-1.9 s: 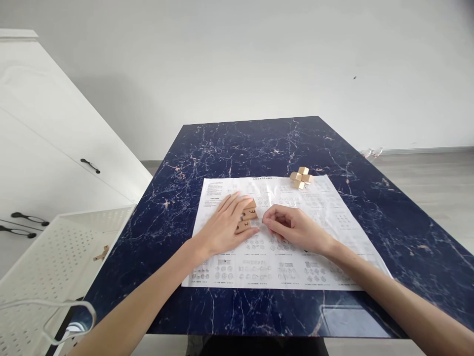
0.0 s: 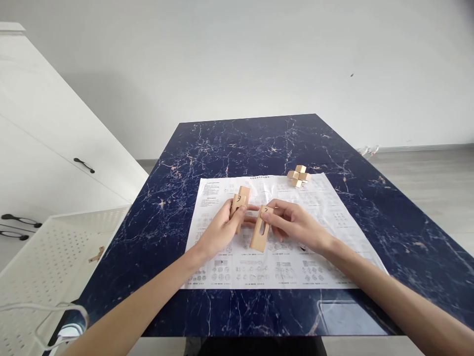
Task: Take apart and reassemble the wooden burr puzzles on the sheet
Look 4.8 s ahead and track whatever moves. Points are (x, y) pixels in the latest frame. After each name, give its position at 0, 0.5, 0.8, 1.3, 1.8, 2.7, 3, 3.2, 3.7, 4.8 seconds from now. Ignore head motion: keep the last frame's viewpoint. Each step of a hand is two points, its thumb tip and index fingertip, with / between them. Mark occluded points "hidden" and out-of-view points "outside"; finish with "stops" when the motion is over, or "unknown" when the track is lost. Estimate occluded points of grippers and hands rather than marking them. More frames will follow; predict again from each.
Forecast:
flat notched wooden slat marked 3: (240, 203) (233, 206) (226, 205) (250, 202) (252, 204) (258, 205) (259, 203) (259, 202) (243, 187) (245, 188)
flat slotted wooden slat marked 2: (261, 228) (273, 211) (271, 206) (270, 188) (265, 195) (268, 193) (253, 205) (252, 206) (241, 195) (240, 197)
flat notched wooden slat: (250, 221) (250, 221) (250, 221) (250, 221) (250, 221) (250, 221) (250, 221) (250, 221) (250, 221) (263, 199)
left hand: (247, 205)/(255, 205) (235, 194)/(248, 203) (222, 185)/(233, 205) (252, 212)/(263, 202) (255, 213)/(267, 206) (254, 211)/(263, 225) (254, 212)/(252, 229) (254, 210)/(254, 229) (241, 198)/(247, 212) (243, 200)/(248, 213)
right hand: (260, 214)/(267, 224) (274, 194)/(279, 210) (279, 192)/(280, 206) (275, 197)/(269, 192) (274, 209)/(262, 189) (277, 206)/(267, 186) (269, 220)/(252, 202) (267, 222)/(246, 207) (270, 211)/(264, 199) (275, 201)/(268, 212)

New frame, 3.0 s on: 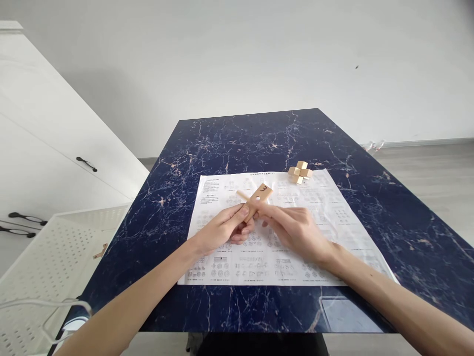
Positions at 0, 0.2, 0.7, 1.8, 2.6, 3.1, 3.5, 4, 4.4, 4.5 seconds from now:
flat notched wooden slat marked 3: (257, 200) (257, 199) (241, 184) (243, 185) (255, 207) (280, 180) (305, 179) (321, 194) stops
flat slotted wooden slat marked 2: (252, 202) (251, 204) (239, 192) (239, 194) (263, 219) (270, 182) (299, 174) (319, 196) stops
flat notched wooden slat: (257, 213) (257, 213) (257, 213) (261, 196) (246, 220) (269, 190) (297, 179) (315, 191) stops
left hand: (252, 209)/(251, 227) (252, 208)/(253, 226) (240, 195)/(245, 209) (242, 198)/(247, 211) (261, 231)/(263, 248) (261, 225)/(266, 246) (262, 226)/(266, 241) (264, 229)/(266, 241) (263, 223)/(262, 237) (263, 222)/(261, 236)
right hand: (268, 217)/(251, 199) (266, 219)/(245, 204) (269, 208)/(263, 196) (274, 198)/(267, 209) (263, 211)/(260, 220) (278, 190)/(275, 199) (286, 187)/(287, 187) (274, 201)/(274, 203) (262, 226)/(265, 235) (262, 227)/(267, 236)

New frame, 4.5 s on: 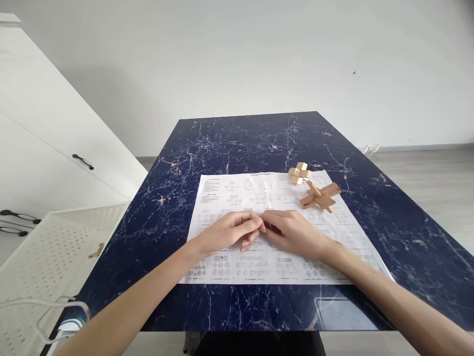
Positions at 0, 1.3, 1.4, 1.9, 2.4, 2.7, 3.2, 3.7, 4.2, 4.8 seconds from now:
flat notched wooden slat marked 3: (321, 195) (321, 195) (321, 195) (321, 195) (321, 195) (321, 195) (321, 195) (321, 195) (305, 207) (286, 220)
flat slotted wooden slat marked 2: (319, 196) (319, 196) (319, 196) (319, 196) (319, 196) (319, 196) (319, 196) (319, 196) (304, 205) (287, 216)
flat notched wooden slat: (315, 192) (315, 192) (315, 192) (315, 192) (315, 192) (315, 192) (315, 192) (315, 192) (297, 203) (276, 217)
right hand: (263, 226)/(267, 235) (264, 225)/(264, 233) (263, 226)/(264, 234) (263, 226)/(264, 234) (263, 226)/(264, 234) (263, 226)/(263, 234) (264, 226)/(264, 234) (270, 210)/(263, 212) (305, 185)/(299, 176) (288, 191)/(283, 192)

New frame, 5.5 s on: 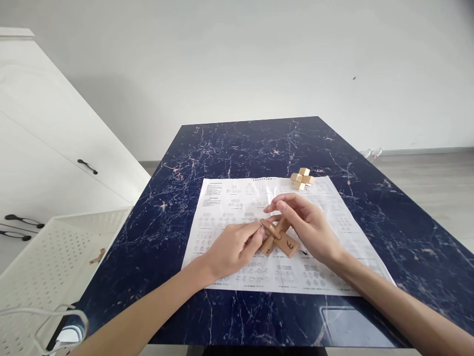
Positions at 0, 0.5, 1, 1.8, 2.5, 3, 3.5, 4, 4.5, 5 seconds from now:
flat notched wooden slat marked 3: (282, 240) (278, 244) (259, 211) (258, 219) (261, 229) (264, 220) (266, 215) (274, 197) (263, 220) (269, 215)
flat slotted wooden slat marked 2: (273, 239) (267, 241) (256, 218) (257, 227) (259, 232) (255, 223) (256, 209) (268, 196) (256, 222) (248, 219)
flat notched wooden slat: (271, 229) (264, 232) (260, 204) (258, 214) (253, 232) (250, 218) (254, 232) (216, 189) (208, 205) (208, 205)
left hand: (266, 232)/(261, 247) (276, 241)/(272, 234) (250, 204)/(249, 216) (269, 256)/(253, 186) (271, 250)/(269, 205) (272, 253)/(261, 196) (269, 246)/(271, 237) (222, 187)/(225, 197) (264, 268)/(253, 185) (262, 248)/(256, 201)
right hand: (277, 205)/(273, 206) (266, 214)/(261, 215) (270, 217)/(270, 225) (270, 226)/(265, 224) (269, 225)/(276, 236) (279, 209)/(286, 234) (275, 207)/(280, 237) (288, 192)/(289, 217) (274, 211)/(285, 239) (280, 206)/(290, 231)

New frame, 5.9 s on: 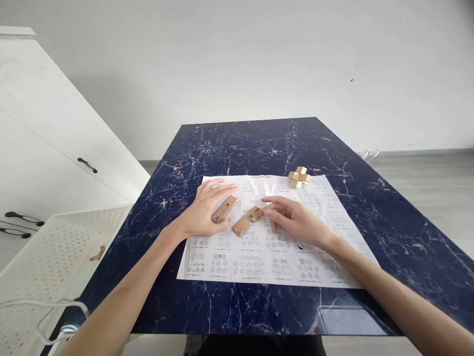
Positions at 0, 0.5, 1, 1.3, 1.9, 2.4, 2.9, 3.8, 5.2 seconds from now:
flat notched wooden slat marked 3: (247, 221) (239, 206) (220, 190) (223, 192) (217, 193) stops
flat slotted wooden slat marked 2: (224, 209) hidden hidden hidden (207, 189) stops
flat notched wooden slat: (209, 194) (209, 192) (186, 192) (187, 190) (194, 187) stops
pale wooden burr block marked 3: (299, 177) (299, 177) (299, 177) (300, 177) (266, 200) (256, 226) (260, 234) (258, 211) (253, 218)
pale wooden burr block marked 1: (299, 177) (299, 177) (299, 177) (300, 177) (266, 200) (256, 225) (258, 234) (258, 211) (253, 218)
pale wooden burr block marked 2: (299, 177) (299, 177) (299, 177) (300, 177) (266, 200) (256, 225) (260, 234) (260, 212) (253, 219)
left hand: (229, 219)/(240, 189) (239, 214)/(253, 204) (217, 199)/(229, 188) (220, 200)/(229, 185) (256, 227)/(247, 188) (265, 253)/(265, 209) (269, 267)/(272, 216) (265, 234)/(257, 194) (260, 233)/(265, 202)
right hand: (265, 211)/(259, 204) (269, 206)/(267, 207) (295, 189)/(292, 187) (298, 188)/(301, 171) (277, 204)/(275, 196) (263, 231)/(257, 233) (264, 241)/(267, 245) (267, 224)/(269, 218) (260, 218)/(281, 239)

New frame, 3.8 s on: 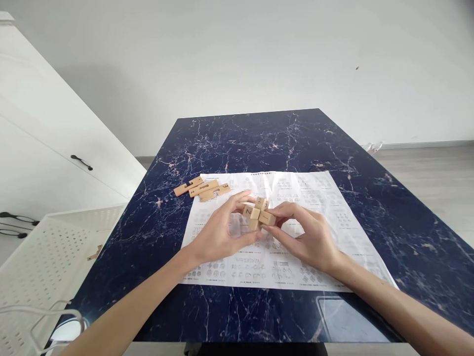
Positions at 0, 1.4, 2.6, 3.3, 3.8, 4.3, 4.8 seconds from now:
pale wooden burr block marked 3: (258, 214) (252, 221) (250, 223) (227, 199) (223, 195) stops
pale wooden burr block marked 1: (258, 214) (252, 221) (248, 223) (266, 200) (254, 220) (253, 221) (252, 235)
pale wooden burr block marked 2: (259, 215) (252, 222) (255, 227) (265, 208) (252, 231) (255, 226) (253, 237)
left hand: (265, 237)/(257, 193) (260, 235)/(265, 203) (265, 252)/(264, 219) (240, 211)/(230, 191) (264, 252)/(261, 200) (266, 249)/(257, 217) (265, 266)/(266, 234)
right hand: (267, 226)/(269, 220) (259, 220)/(282, 242) (261, 234)/(273, 242) (273, 210)/(289, 227) (261, 223)/(277, 247) (263, 233)/(271, 239) (269, 249)/(256, 236)

